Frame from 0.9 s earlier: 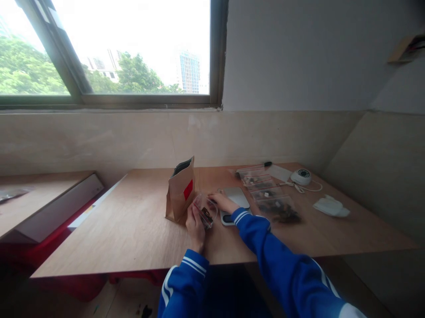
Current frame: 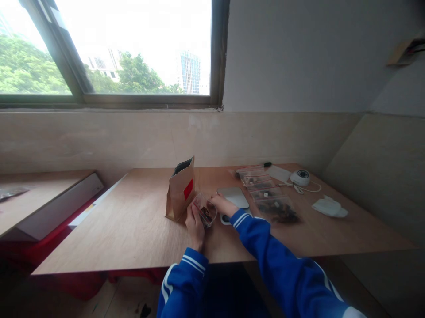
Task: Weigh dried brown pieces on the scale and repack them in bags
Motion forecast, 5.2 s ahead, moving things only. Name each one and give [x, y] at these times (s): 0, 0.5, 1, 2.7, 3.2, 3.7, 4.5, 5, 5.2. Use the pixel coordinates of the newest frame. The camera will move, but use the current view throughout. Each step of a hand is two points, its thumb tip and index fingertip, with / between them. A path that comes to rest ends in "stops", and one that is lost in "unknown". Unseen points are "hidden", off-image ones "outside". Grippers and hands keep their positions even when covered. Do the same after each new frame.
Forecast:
clear zip bag of dried pieces: [205, 213] [205, 212] [203, 212] [227, 228] [227, 231] [236, 229] stops
dried brown pieces: [211, 204] [214, 198] [209, 196] hidden hidden hidden hidden hidden hidden
left hand: [194, 207]/[196, 200] [193, 207]/[196, 201] [193, 207]/[195, 200] [214, 211]/[217, 213] [212, 211]/[214, 211] [216, 212]/[216, 215] stops
right hand: [214, 205]/[208, 206] [214, 201]/[209, 199] [204, 201]/[202, 191] unknown

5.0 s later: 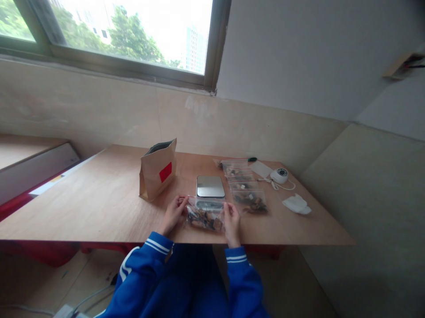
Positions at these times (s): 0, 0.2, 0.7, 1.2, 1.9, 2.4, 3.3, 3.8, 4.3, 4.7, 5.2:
left hand: [189, 198]/[189, 199] [189, 198]/[189, 200] [192, 200]/[190, 199] [191, 199]/[191, 201] [191, 201]/[190, 203] [191, 202]/[189, 204] [192, 204]/[191, 207] stops

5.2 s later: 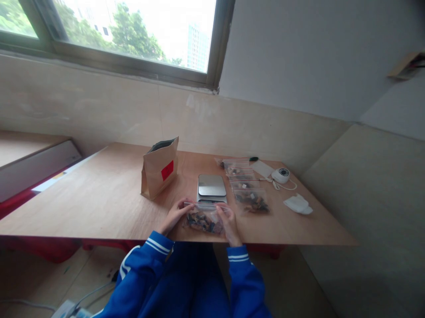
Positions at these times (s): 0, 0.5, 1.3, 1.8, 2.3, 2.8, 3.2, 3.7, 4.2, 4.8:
clear zip bag of dried pieces: [205, 219] [203, 219] [202, 219] [200, 219] [196, 219] [197, 219] [197, 220] [195, 219] [200, 219] [253, 212]
left hand: [195, 204]/[195, 205] [197, 208]/[196, 208] [196, 207]/[197, 206] [197, 206]/[196, 207] [197, 208]/[196, 206] [199, 209]/[198, 209] [198, 209]/[197, 209] [187, 198]/[189, 206] unknown
right hand: [217, 207]/[215, 206] [213, 207]/[212, 208] [209, 210]/[207, 209] [207, 209]/[207, 212] [204, 206]/[201, 207] [202, 209]/[202, 211] [200, 210]/[201, 212] [214, 204]/[207, 204] [228, 203]/[216, 208] [259, 199]/[275, 193]

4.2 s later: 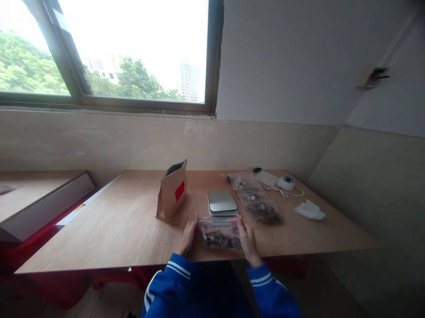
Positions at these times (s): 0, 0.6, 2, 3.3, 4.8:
brown paper pouch with red label: [172, 192] [172, 192] [176, 188] [184, 198] [184, 198]
clear zip bag of dried pieces: [219, 233] [267, 222] [268, 210] stops
clear zip bag of dried pieces: [264, 212] [264, 212] [263, 219] [201, 242] [213, 244]
right hand: [241, 216]/[230, 223] [270, 209]/[284, 201] [258, 214]/[260, 206] [205, 234]/[203, 222] [214, 235]/[213, 238]

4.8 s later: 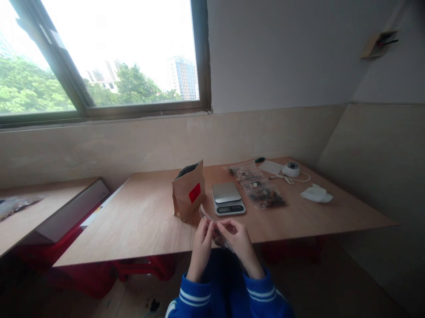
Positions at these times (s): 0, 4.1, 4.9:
clear zip bag of dried pieces: [214, 230] [209, 216] [209, 217]
left hand: [215, 222]/[217, 227] [196, 205]/[204, 201] [196, 206]/[205, 203]
right hand: [217, 223]/[217, 226] [185, 168]/[187, 162] [220, 181]/[216, 184]

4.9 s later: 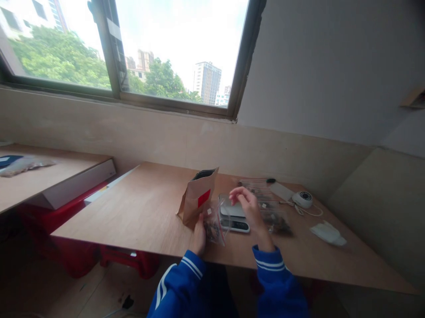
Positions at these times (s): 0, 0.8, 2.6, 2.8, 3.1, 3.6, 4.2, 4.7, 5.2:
right hand: [237, 194]/[232, 195] [212, 243]/[205, 230] [220, 212]/[218, 212] [222, 212]/[219, 213] [218, 226]/[214, 218] [219, 244]/[212, 220] [219, 229]/[211, 220] [217, 246]/[211, 219] [214, 237]/[212, 218]

